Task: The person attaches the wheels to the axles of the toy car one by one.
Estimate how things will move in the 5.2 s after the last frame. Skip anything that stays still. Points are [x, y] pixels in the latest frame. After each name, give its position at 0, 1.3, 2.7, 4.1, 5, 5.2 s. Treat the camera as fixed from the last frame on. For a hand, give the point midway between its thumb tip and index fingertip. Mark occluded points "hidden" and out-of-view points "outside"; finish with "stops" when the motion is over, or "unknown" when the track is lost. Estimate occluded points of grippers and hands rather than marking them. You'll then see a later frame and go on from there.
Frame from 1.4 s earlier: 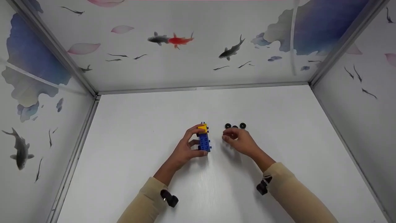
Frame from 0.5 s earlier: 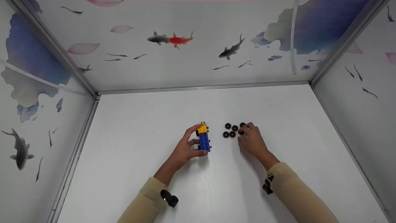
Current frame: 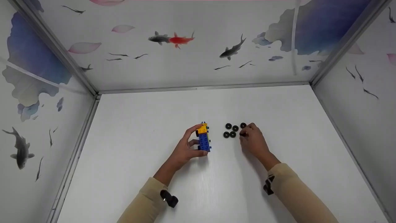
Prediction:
black toy wheel: [243, 134] [227, 130] [213, 133] stops
right hand: [243, 136] [228, 131] [216, 134] stops

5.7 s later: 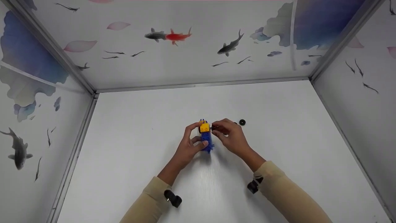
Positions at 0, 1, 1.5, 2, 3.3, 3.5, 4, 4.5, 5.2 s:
black toy wheel: [242, 122] [242, 122] [242, 122] [242, 122] [241, 123] [241, 123] [243, 128] [244, 128] [233, 130]
right hand: [214, 129] [214, 129] [213, 130] [214, 130] [239, 128] [242, 127] [244, 129] [245, 129] [233, 132]

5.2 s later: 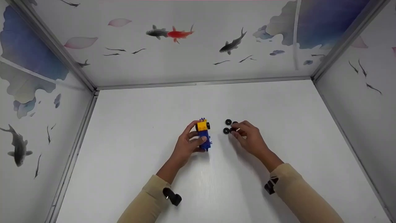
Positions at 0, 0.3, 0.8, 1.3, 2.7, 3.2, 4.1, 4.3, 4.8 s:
black toy wheel: [234, 129] [228, 132] [222, 136] [218, 140] [214, 143] stops
right hand: [234, 131] [229, 135] [224, 139] [219, 142] [216, 145] stops

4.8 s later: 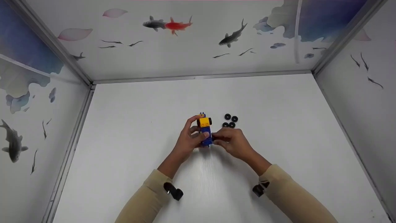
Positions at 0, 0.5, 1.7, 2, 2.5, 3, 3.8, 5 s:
blue toy car with yellow cab: [205, 131] [205, 132] [206, 132] [207, 133] [205, 132] [202, 131] [186, 125] [181, 125]
black toy wheel: [210, 121] [210, 122] [211, 123] [212, 123] [211, 123] [207, 122] [190, 119] [186, 119]
black toy wheel: [213, 138] [213, 139] [213, 139] [213, 140] [211, 140] [209, 139] [192, 133] [187, 131]
left hand: [208, 125] [208, 126] [209, 127] [209, 126] [209, 132] [207, 131] [191, 125] [186, 122]
right hand: [215, 140] [214, 140] [214, 141] [215, 142] [214, 142] [213, 140] [221, 140] [224, 141]

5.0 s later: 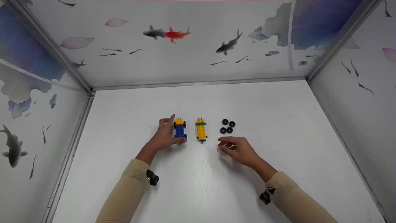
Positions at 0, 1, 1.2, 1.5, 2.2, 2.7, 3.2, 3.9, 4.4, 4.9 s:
left hand: [184, 127] [207, 125] [209, 128] [210, 131] [209, 133] [210, 134] [210, 131] [210, 131] [210, 130] [208, 125]
right hand: [222, 145] [226, 142] [227, 142] [227, 142] [227, 142] [227, 144] [227, 142] [229, 140] [229, 138] [231, 136]

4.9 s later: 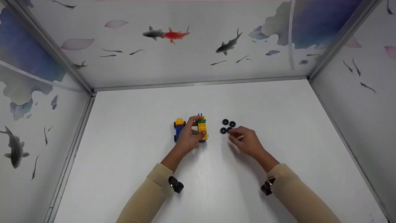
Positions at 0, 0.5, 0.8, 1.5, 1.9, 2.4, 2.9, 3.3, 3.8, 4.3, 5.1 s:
yellow toy car with green stripe: [202, 128] [202, 130] [203, 130] [203, 130] [203, 131] [203, 131] [207, 131] [208, 132] stops
black toy wheel: [230, 129] [230, 129] [230, 129] [230, 131] [231, 133] [232, 132] [223, 127] [219, 125] [217, 125] stops
left hand: [208, 125] [207, 125] [207, 127] [208, 131] [207, 131] [207, 131] [210, 131] [212, 132] [213, 134] stops
right hand: [231, 136] [233, 133] [232, 133] [233, 134] [232, 136] [233, 132] [224, 128] [220, 127] [218, 126] stops

